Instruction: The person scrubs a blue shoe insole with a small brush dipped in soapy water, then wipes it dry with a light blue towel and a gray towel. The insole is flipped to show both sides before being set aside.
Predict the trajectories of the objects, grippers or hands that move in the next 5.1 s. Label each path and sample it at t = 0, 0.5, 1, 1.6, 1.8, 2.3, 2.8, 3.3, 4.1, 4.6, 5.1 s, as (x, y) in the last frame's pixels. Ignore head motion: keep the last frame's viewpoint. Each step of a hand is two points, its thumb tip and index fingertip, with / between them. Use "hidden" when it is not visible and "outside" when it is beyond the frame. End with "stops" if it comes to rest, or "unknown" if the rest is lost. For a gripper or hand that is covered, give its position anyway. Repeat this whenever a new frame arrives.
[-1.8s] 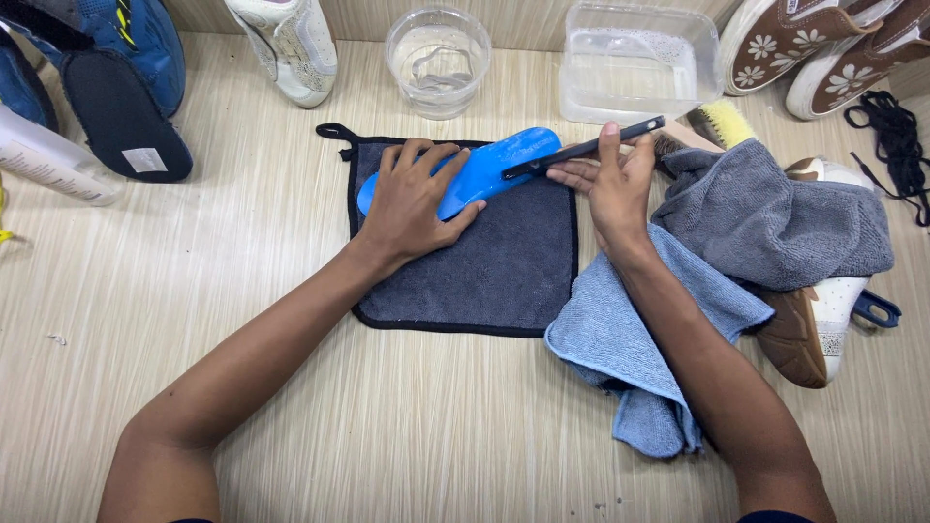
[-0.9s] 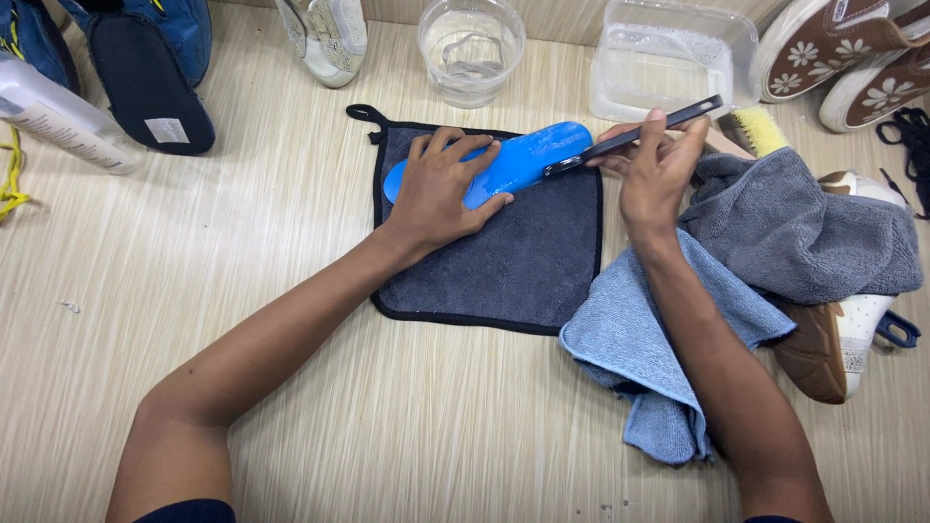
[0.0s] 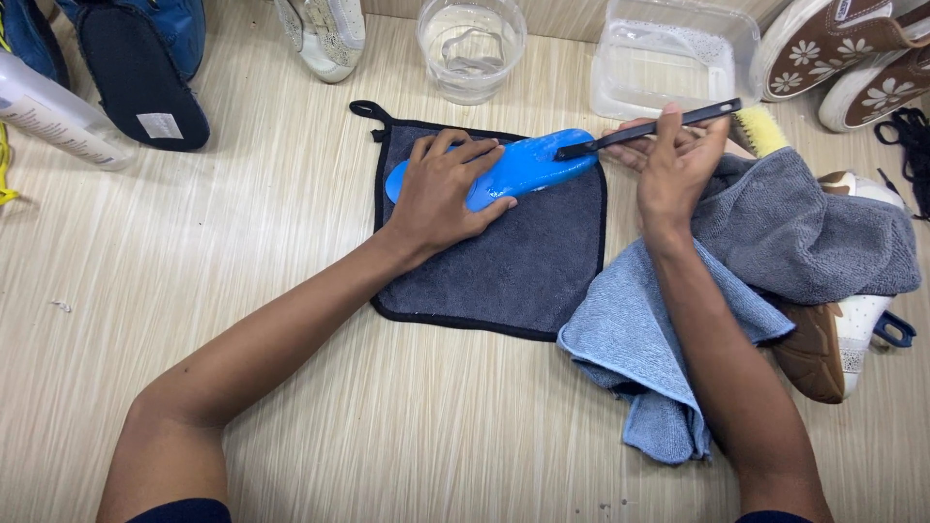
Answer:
blue shoe insole: (498, 170) (494, 171) (501, 180) (505, 187) (500, 190) (510, 187) (514, 195) (509, 194) (516, 190) stops
small black brush: (647, 129) (562, 160) (621, 127) (609, 140) (590, 156) (635, 141) (570, 156) (576, 161) (660, 151) (678, 144) (644, 151)
left hand: (511, 202)/(502, 153) (512, 208)/(500, 140) (524, 230)/(502, 123) (520, 232)/(509, 143) (521, 230)/(512, 147) (515, 220)/(516, 158) (499, 239)/(516, 156) stops
right hand: (675, 109)/(690, 117) (582, 135)/(591, 133) (644, 96)/(660, 108) (639, 118)/(668, 110) (618, 129)/(627, 118) (672, 114)/(668, 117) (584, 128)/(590, 133) (592, 131)/(603, 137) (694, 128)/(692, 134) (720, 121)/(710, 125) (667, 124)/(661, 127)

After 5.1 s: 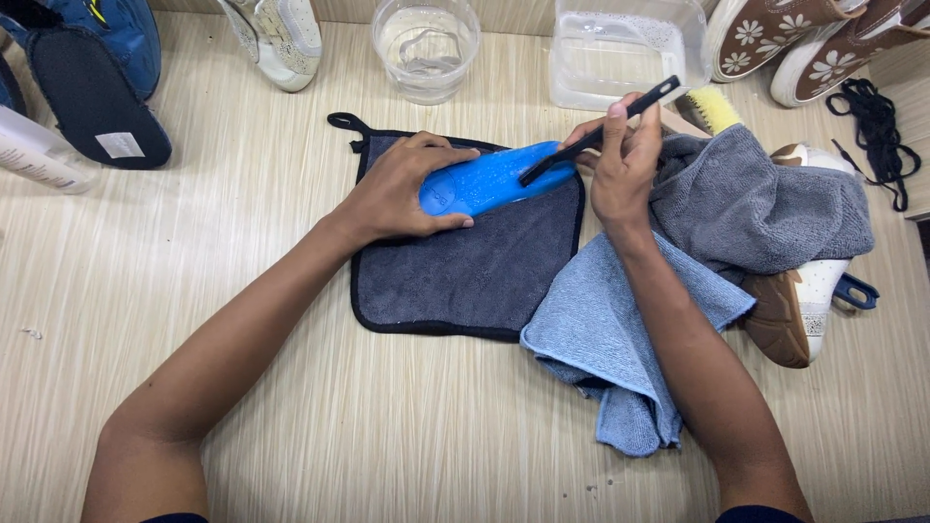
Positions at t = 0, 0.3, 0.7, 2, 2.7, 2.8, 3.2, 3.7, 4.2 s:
small black brush: (599, 134) (594, 135) (601, 127) (536, 139) (528, 144) (528, 148) (555, 134) (516, 157) (552, 141)
left hand: (471, 228)/(478, 152) (471, 229)/(478, 153) (471, 227)/(481, 159) (476, 197)/(481, 165) (448, 199)/(456, 138) (447, 212)/(459, 141) stops
right hand: (617, 105)/(614, 109) (611, 111)/(611, 114) (616, 100)/(624, 119) (515, 133)/(525, 138) (541, 131)/(554, 128) (540, 133)/(557, 134) (580, 119)/(597, 125) (531, 144)/(553, 136) (569, 124)/(591, 111)

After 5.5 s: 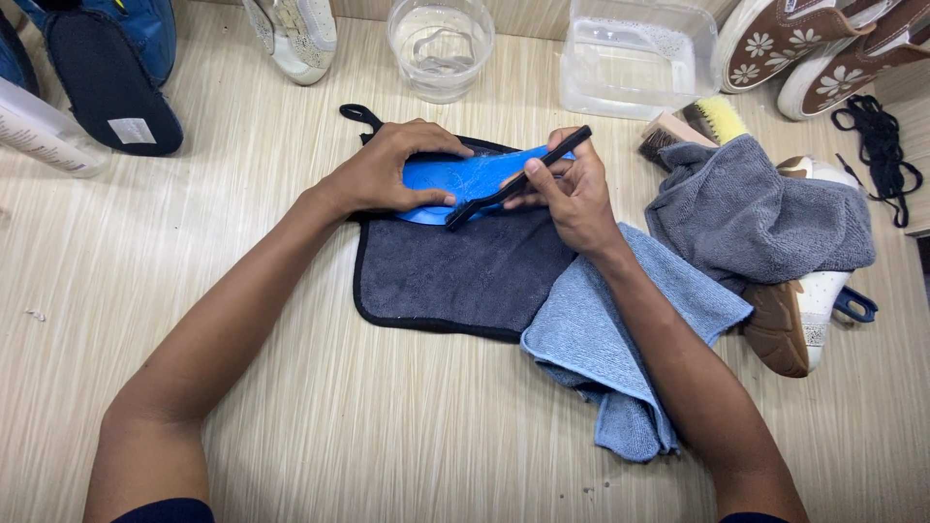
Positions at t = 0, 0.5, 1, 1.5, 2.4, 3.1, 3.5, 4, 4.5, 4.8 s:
blue shoe insole: (482, 182) (480, 189) (482, 188) (481, 190) (468, 195) (472, 197) (474, 199) (474, 201) (480, 195) (488, 198)
small black brush: (520, 179) (535, 157) (539, 144) (518, 143) (476, 177) (500, 149) (493, 148) (519, 152) (664, 41) (709, 33)
left hand: (459, 204)/(471, 156) (445, 171)/(470, 152) (444, 159)/(467, 150) (449, 161)/(469, 153) (448, 163)/(464, 144) (451, 164)/(462, 143) (451, 170)/(462, 145) (450, 169)/(461, 144) (459, 229)/(482, 161) (468, 212)/(491, 163)
right hand: (526, 162)/(544, 145) (548, 140)/(564, 128) (558, 126)/(571, 117) (533, 124)/(549, 116) (483, 161)/(504, 147) (511, 131)/(532, 129) (500, 131)/(522, 127) (524, 129)/(549, 122) (695, 23)/(714, 37) (734, 19)/(751, 43)

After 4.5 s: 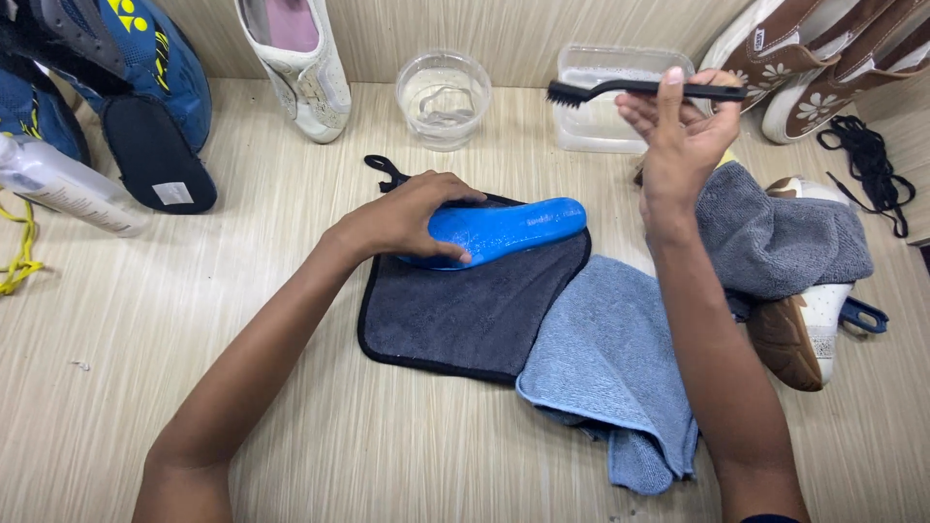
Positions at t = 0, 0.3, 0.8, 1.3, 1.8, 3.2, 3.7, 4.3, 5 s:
blue shoe insole: (487, 232) (495, 235) (537, 210) (535, 206) (530, 210) (522, 230) (523, 227) (522, 225) (526, 214)
small black brush: (645, 89) (686, 79) (692, 85) (692, 87) (591, 119) (508, 184) (502, 195) (529, 177) (560, 201)
left hand: (470, 265)/(487, 202) (477, 249)/(495, 202) (523, 183)/(530, 148) (491, 261)/(477, 191) (488, 267)/(472, 194) (496, 281)/(479, 212) (494, 284)/(481, 214) (476, 274)/(478, 214) (477, 272)/(474, 214)
right hand: (670, 72)/(689, 83) (707, 65)/(725, 84) (710, 72)/(722, 81) (692, 70)/(724, 85) (592, 105)/(613, 82) (502, 172)/(514, 163) (493, 185)/(501, 172) (525, 166)/(534, 146) (560, 191)/(580, 169)

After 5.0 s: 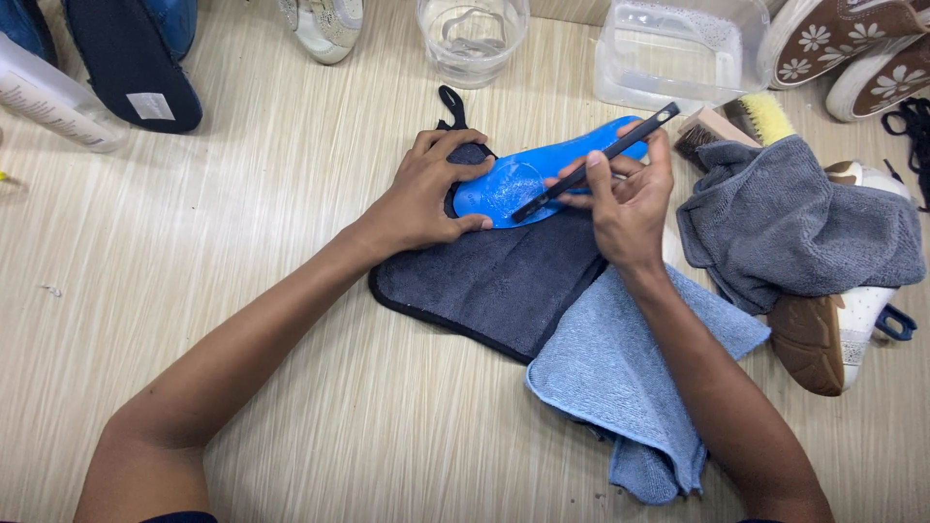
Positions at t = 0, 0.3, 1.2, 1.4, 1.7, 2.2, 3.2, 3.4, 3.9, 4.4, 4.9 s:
blue shoe insole: (552, 171) (551, 172) (553, 172) (552, 177) (549, 181) (549, 179) (489, 134) (455, 163) (474, 196) (477, 216) (453, 204)
small black brush: (596, 161) (615, 159) (630, 117) (577, 148) (517, 171) (504, 184) (639, 212) (601, 172) stops
dark gray cloth with black trim: (496, 261) (496, 261) (496, 261) (496, 261) (496, 261) (496, 261) (496, 261) (474, 265) (585, 237) (571, 231) (523, 222)
left hand: (490, 231)/(493, 165) (489, 231)/(492, 164) (495, 226)/(496, 154) (495, 227)/(500, 159) (497, 232)/(501, 158) (498, 231)/(503, 161) (430, 118)/(439, 59) (395, 83)/(410, 40) (445, 124)/(457, 92) (459, 156)/(467, 106) (441, 137)/(451, 95)
right hand: (595, 150)/(622, 125) (610, 147)/(634, 125) (647, 92)/(673, 81) (597, 117)/(620, 112) (539, 144)/(563, 135) (527, 161)/(550, 145) (635, 184)/(646, 203) (549, 238)/(593, 178) (636, 160)/(627, 166) (603, 285)/(625, 274) (536, 289)/(547, 263)

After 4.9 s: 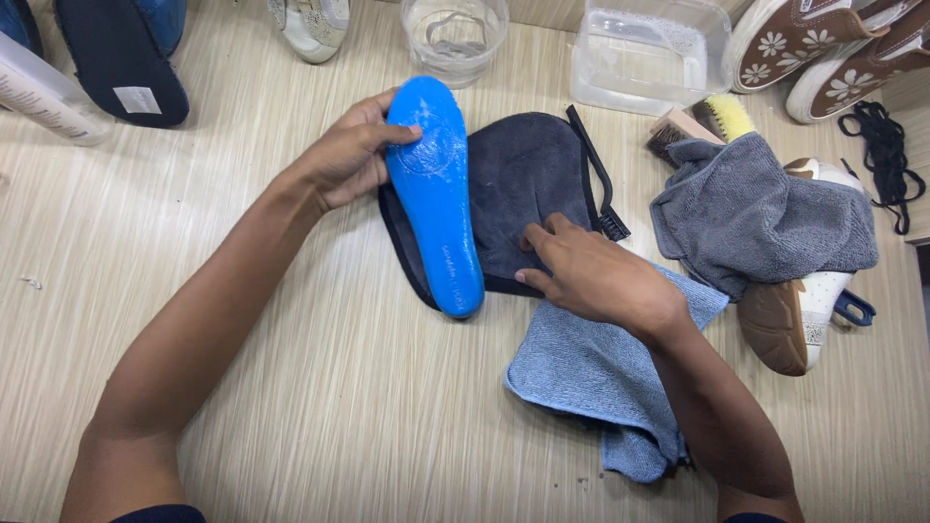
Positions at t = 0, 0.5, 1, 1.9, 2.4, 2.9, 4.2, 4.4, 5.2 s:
blue shoe insole: (437, 198) (462, 207) (465, 220) (462, 243) (468, 219) (466, 220) (471, 229) stops
dark gray cloth with black trim: (501, 206) (476, 193) stops
light blue towel: (607, 366) (611, 355) (636, 188) (534, 202) (552, 247) (570, 300) (533, 272) (535, 279) (570, 232)
left hand: (424, 131)/(434, 93) (455, 147)/(465, 111) (460, 177)/(470, 115) (443, 146)/(472, 141) (447, 144)/(474, 135) (455, 144)/(483, 136) (454, 148)/(480, 147) (451, 149)/(477, 148) (450, 138)/(478, 138)
right hand: (517, 278)/(528, 254) (608, 288)/(632, 245) (689, 99)/(677, 81) (483, 203)/(443, 186) (494, 272)/(451, 263) (492, 271)/(457, 252) (479, 335)/(449, 315) (496, 348)/(463, 337) (491, 256)/(481, 228)

